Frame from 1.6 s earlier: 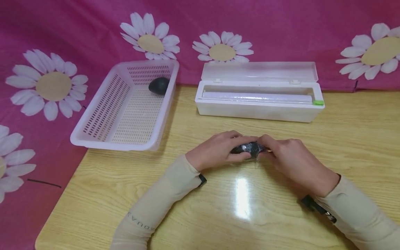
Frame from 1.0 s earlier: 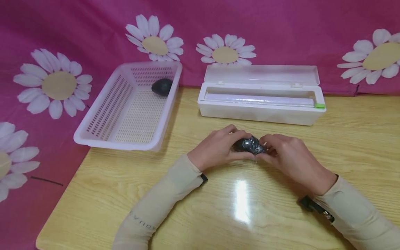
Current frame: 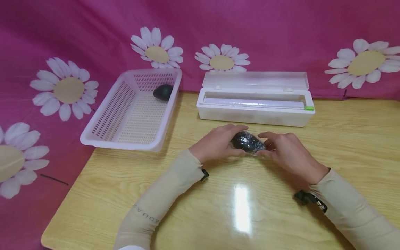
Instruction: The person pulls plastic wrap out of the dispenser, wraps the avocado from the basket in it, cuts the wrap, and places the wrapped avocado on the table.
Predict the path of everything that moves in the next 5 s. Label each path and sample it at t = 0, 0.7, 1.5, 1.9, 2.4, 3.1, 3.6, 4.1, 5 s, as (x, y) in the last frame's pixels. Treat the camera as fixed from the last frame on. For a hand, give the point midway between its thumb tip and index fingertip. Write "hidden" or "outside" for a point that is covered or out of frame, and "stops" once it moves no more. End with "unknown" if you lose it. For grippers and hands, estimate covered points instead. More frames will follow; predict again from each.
plastic-wrapped dark avocado: (246, 142) (278, 145) (333, 139) (347, 138) (350, 133) (349, 131) (349, 131) (352, 132) (352, 132)
clear plastic wrap sheet: hidden hidden hidden hidden hidden hidden hidden (261, 107) (251, 106)
left hand: (247, 140) (270, 142) (322, 137) (337, 136) (332, 135) (314, 130) (257, 110) (227, 104) (228, 106)
right hand: (258, 146) (291, 147) (347, 140) (365, 140) (360, 136) (357, 131) (340, 123) (296, 113) (273, 110)

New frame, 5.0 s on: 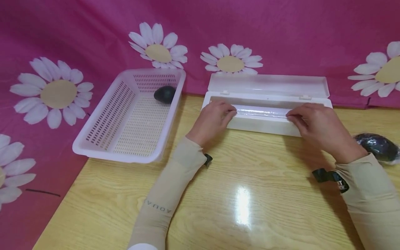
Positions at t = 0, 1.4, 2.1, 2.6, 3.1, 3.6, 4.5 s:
clear plastic wrap sheet: (262, 113) (262, 111) (264, 108) (266, 108) (268, 108) (272, 110) (277, 111)
left hand: (237, 113) (232, 106) (230, 104) (229, 101) (228, 100) (226, 100) (223, 91)
right hand: (287, 118) (295, 110) (301, 108) (307, 105) (317, 102) (328, 103) (354, 94)

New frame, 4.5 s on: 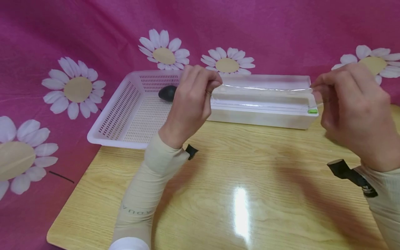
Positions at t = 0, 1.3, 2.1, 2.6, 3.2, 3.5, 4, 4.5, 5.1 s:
clear plastic wrap sheet: (264, 97) (259, 132) (254, 152) (251, 156) stops
left hand: (222, 83) (212, 136) (212, 177) (215, 188) (216, 191) (216, 191) (218, 193) (216, 196) (218, 193)
right hand: (319, 83) (308, 151) (283, 200) (269, 203) (266, 199) (269, 199) (270, 203) (272, 206) (271, 198)

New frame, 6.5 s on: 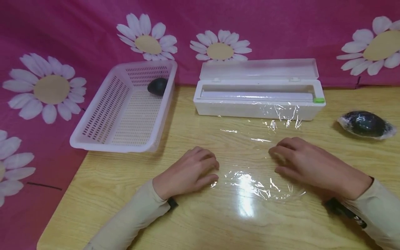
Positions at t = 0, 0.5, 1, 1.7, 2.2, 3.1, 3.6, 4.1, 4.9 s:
left hand: (219, 171) (216, 171) (213, 169) (200, 146) (181, 105) (155, 75) (162, 82) (167, 87) (166, 85)

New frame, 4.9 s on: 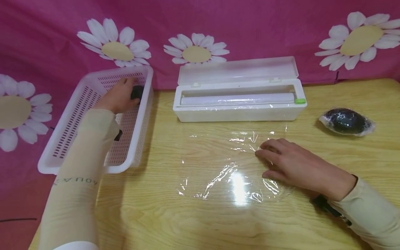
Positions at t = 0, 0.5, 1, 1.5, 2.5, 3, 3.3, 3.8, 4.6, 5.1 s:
dark green avocado: (134, 93) (135, 95) (136, 96) (130, 97) (120, 98) (133, 102) (145, 108) (170, 125) (217, 158) (230, 167)
left hand: (143, 91) (143, 95) (149, 97) (141, 98) (136, 95) (149, 97) (160, 102) (184, 121) (224, 156) (235, 166)

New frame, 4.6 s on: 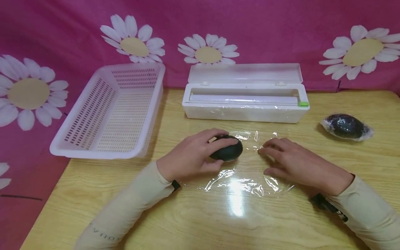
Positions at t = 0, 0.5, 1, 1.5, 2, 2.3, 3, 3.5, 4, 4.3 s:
dark green avocado: (226, 149) (236, 160) (242, 161) (242, 158) (242, 159) (242, 160) (241, 159) (242, 160) (244, 162) (245, 162)
left hand: (230, 150) (240, 161) (242, 162) (242, 160) (241, 161) (241, 162) (240, 163) (242, 164) (247, 171) (249, 172)
right hand: (261, 160) (260, 160) (260, 160) (260, 160) (261, 160) (261, 160) (273, 191) (282, 184) (283, 179) (272, 167)

